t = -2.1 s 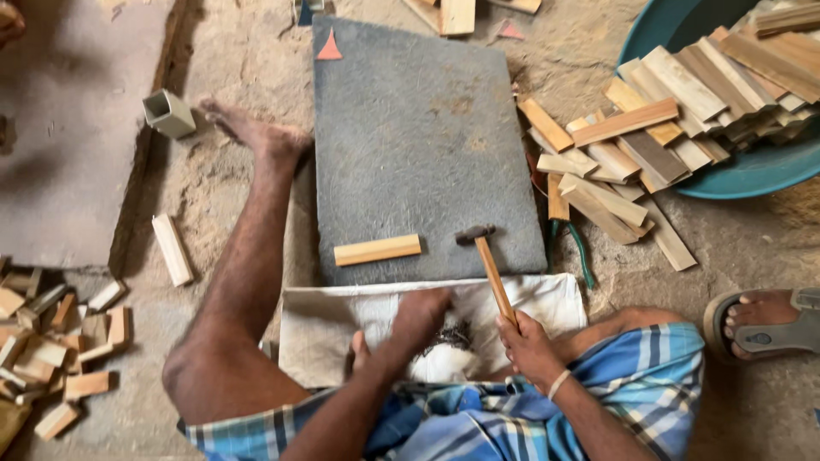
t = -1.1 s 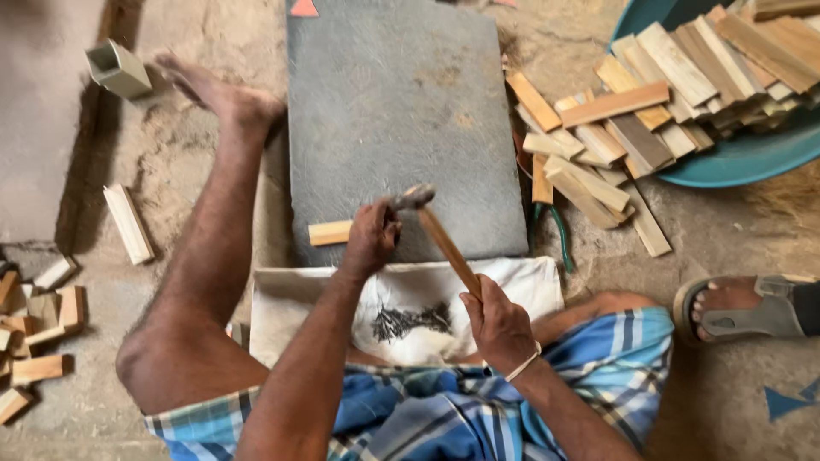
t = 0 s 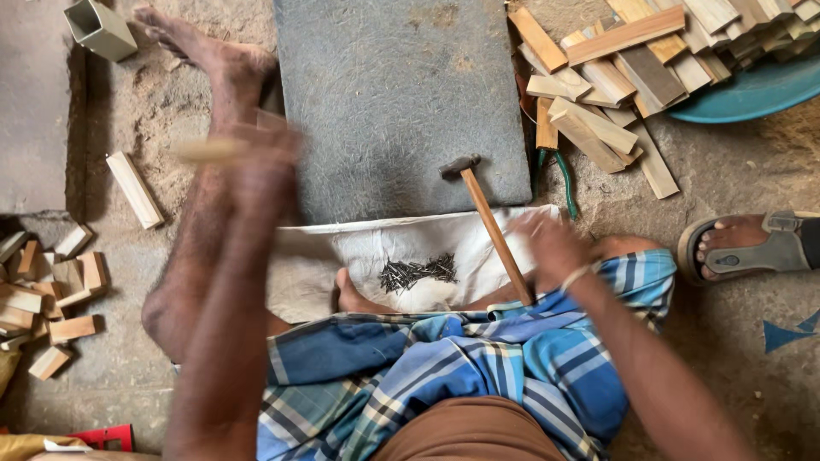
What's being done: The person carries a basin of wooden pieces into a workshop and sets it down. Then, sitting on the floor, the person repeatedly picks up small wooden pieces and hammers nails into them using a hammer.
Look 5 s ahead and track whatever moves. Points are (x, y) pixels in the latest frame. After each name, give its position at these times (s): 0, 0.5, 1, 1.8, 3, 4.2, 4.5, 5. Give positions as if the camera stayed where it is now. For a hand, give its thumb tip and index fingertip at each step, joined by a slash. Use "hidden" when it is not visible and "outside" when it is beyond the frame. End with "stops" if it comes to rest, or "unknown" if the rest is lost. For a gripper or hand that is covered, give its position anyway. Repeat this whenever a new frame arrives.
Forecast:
wooden-handled hammer: (489, 224) (489, 224) (489, 224) (493, 218) (450, 198) (473, 208) stops
striped yellow wooden piece: (220, 150) (79, 85) hidden hidden hidden hidden hidden hidden
pale wooden piece: (587, 142) (591, 146) (406, 175) (360, 188) (361, 187) (365, 180) stops
left hand: (296, 162)/(307, 138) (402, 250)/(403, 231) (435, 269)/(440, 267) (375, 182)/(382, 171) (389, 177)/(372, 141) (446, 267)/(446, 263) (427, 232)/(433, 226) (385, 170)/(391, 151)
right hand: (527, 216)/(525, 216) (594, 154)/(603, 143) (425, 179)/(422, 171) (501, 263)/(497, 252) (476, 239)/(488, 225) (483, 252)/(485, 265) (483, 250)/(481, 260) (479, 247)/(471, 254)

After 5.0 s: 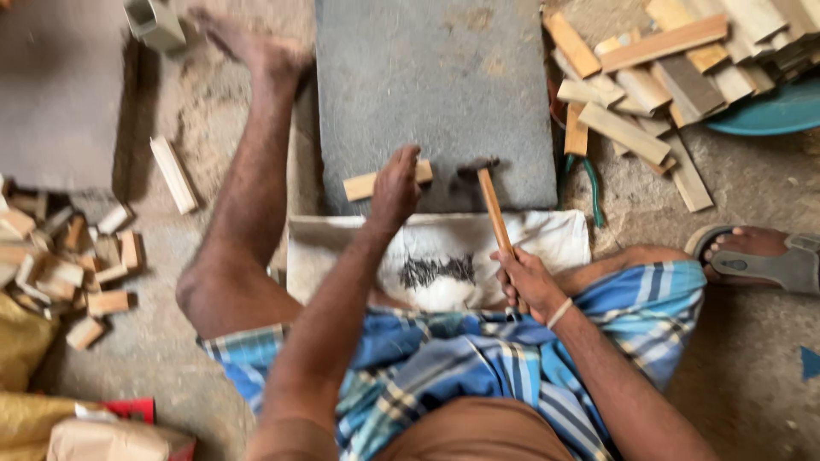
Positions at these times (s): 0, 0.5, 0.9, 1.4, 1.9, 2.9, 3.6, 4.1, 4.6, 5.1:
wooden-handled hammer: (493, 211) (477, 189) (478, 176) (469, 174) (495, 216) (495, 216) (489, 210) (484, 198) (455, 178) (450, 182)
pale wooden piece: (387, 181) (377, 182) (374, 179) (371, 170) (321, 158) (155, 80) stops
pale wooden piece: (624, 133) (624, 133) (624, 133) (624, 133) (624, 133) (503, 137) (362, 165) stops
left hand: (412, 173)/(419, 155) (421, 169)/(419, 151) (412, 168)/(405, 139) (394, 167)/(388, 128) (350, 156)/(376, 139) (428, 256)/(436, 252) (390, 170)/(395, 165) (414, 166)/(409, 147) (416, 171)/(408, 147) (412, 175)/(404, 139)
right hand: (501, 254)/(492, 261) (492, 241)/(504, 234) (496, 235)/(507, 222) (488, 226)/(493, 228) (555, 172)/(574, 161) (537, 179)/(529, 173) (469, 210)/(477, 174) (488, 238)/(492, 245) (479, 228)/(492, 220) (473, 234)/(486, 232)

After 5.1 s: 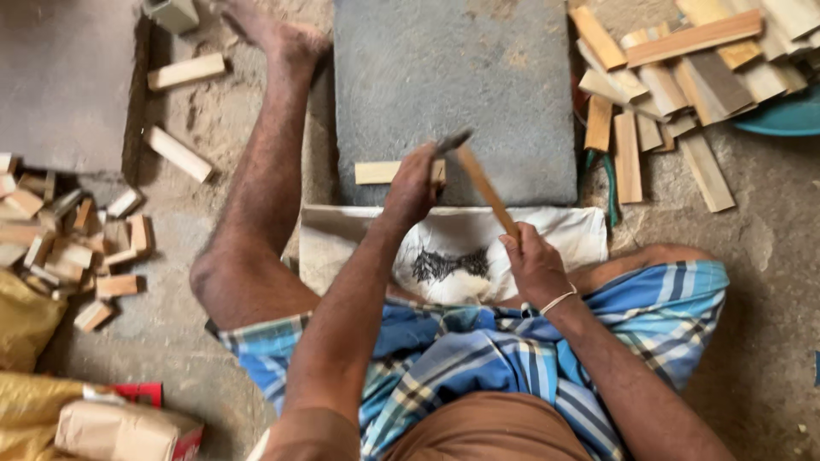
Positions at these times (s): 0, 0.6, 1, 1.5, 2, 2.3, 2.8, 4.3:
wooden-handled hammer: (484, 187) (507, 194) (507, 207) (508, 205) (503, 206) (502, 201) (526, 189) (527, 240)
pale wooden piece: (398, 172) (416, 166) (396, 173) (396, 173) (389, 177) (386, 181) (387, 181) (170, 123)
orange wooden piece: (597, 37) (597, 37) (597, 37) (597, 37) (597, 37) (597, 37) (597, 37) (522, 122)
left hand: (442, 177)/(437, 141) (410, 190)/(407, 189) (475, 258)/(478, 255) (431, 179)/(435, 166) (416, 169)/(422, 154) (437, 173)/(433, 150) (428, 175)/(419, 143) (454, 283)/(463, 272)
right hand: (505, 240)/(517, 238) (514, 240)/(517, 254) (514, 251)/(518, 261) (509, 251)/(512, 261) (509, 250)/(504, 259) (511, 249)/(521, 251) (532, 249)/(543, 235) (531, 175)/(545, 162)

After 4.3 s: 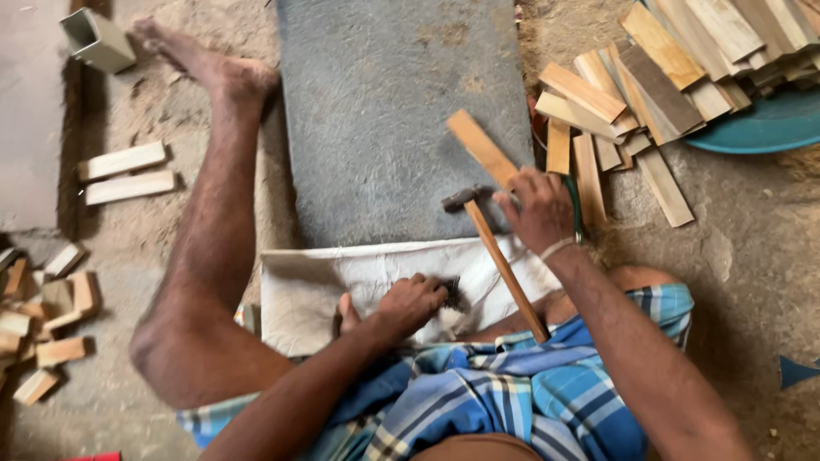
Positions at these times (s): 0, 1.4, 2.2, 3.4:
wooden-handled hammer: (500, 260) (486, 252) (469, 218) (458, 243)
orange wooden piece: (484, 150) (358, 216) (359, 217) (360, 208)
left hand: (431, 307)/(439, 295) (386, 205)/(389, 188) (401, 201)/(393, 178) (437, 289)/(445, 277)
right hand: (499, 196)/(512, 182) (499, 298)/(489, 287) (492, 275)/(504, 261) (474, 286)/(478, 297)

